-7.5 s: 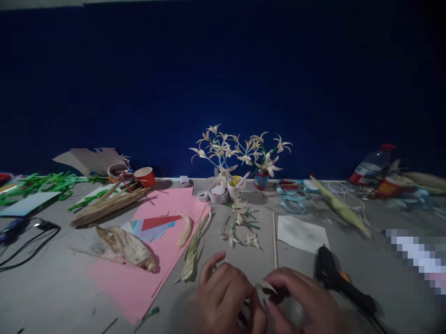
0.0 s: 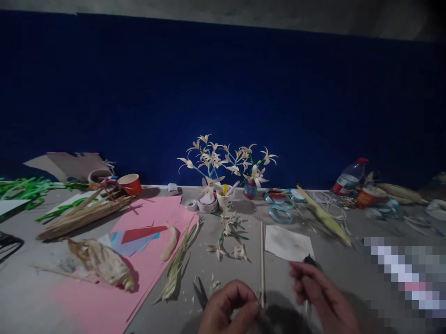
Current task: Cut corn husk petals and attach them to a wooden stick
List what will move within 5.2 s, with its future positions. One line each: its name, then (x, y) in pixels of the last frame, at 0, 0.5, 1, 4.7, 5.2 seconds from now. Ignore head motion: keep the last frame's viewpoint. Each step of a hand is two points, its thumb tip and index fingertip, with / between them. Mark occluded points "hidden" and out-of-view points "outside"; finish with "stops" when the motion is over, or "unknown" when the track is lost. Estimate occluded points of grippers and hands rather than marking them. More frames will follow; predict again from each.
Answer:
black hot glue gun: (311, 265) (315, 283) (314, 283) (313, 281) (314, 277)
right hand: (302, 275)/(292, 266) (326, 297)/(314, 272) (326, 296)/(316, 280) (327, 297)/(312, 273) (276, 268)/(265, 262)

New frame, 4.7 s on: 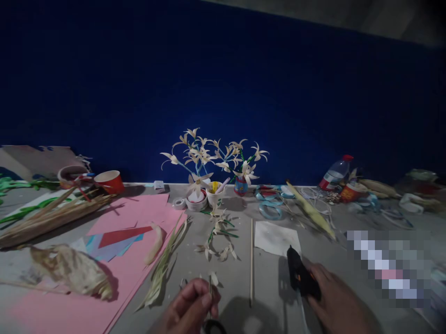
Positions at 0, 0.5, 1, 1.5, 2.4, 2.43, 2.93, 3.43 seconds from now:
short thin wooden stick: hidden hidden hidden (230, 277) (250, 306) stops
long pale corn husk petal: hidden hidden (244, 256) (245, 283) (268, 297) (268, 297) (264, 301) (264, 304)
right hand: (314, 289)/(300, 267) (266, 264)/(255, 259) (243, 248)/(249, 257) (249, 267)/(246, 274) (258, 293)/(263, 305) (258, 292)/(263, 305) (260, 296)/(263, 311) (258, 296)/(259, 310)

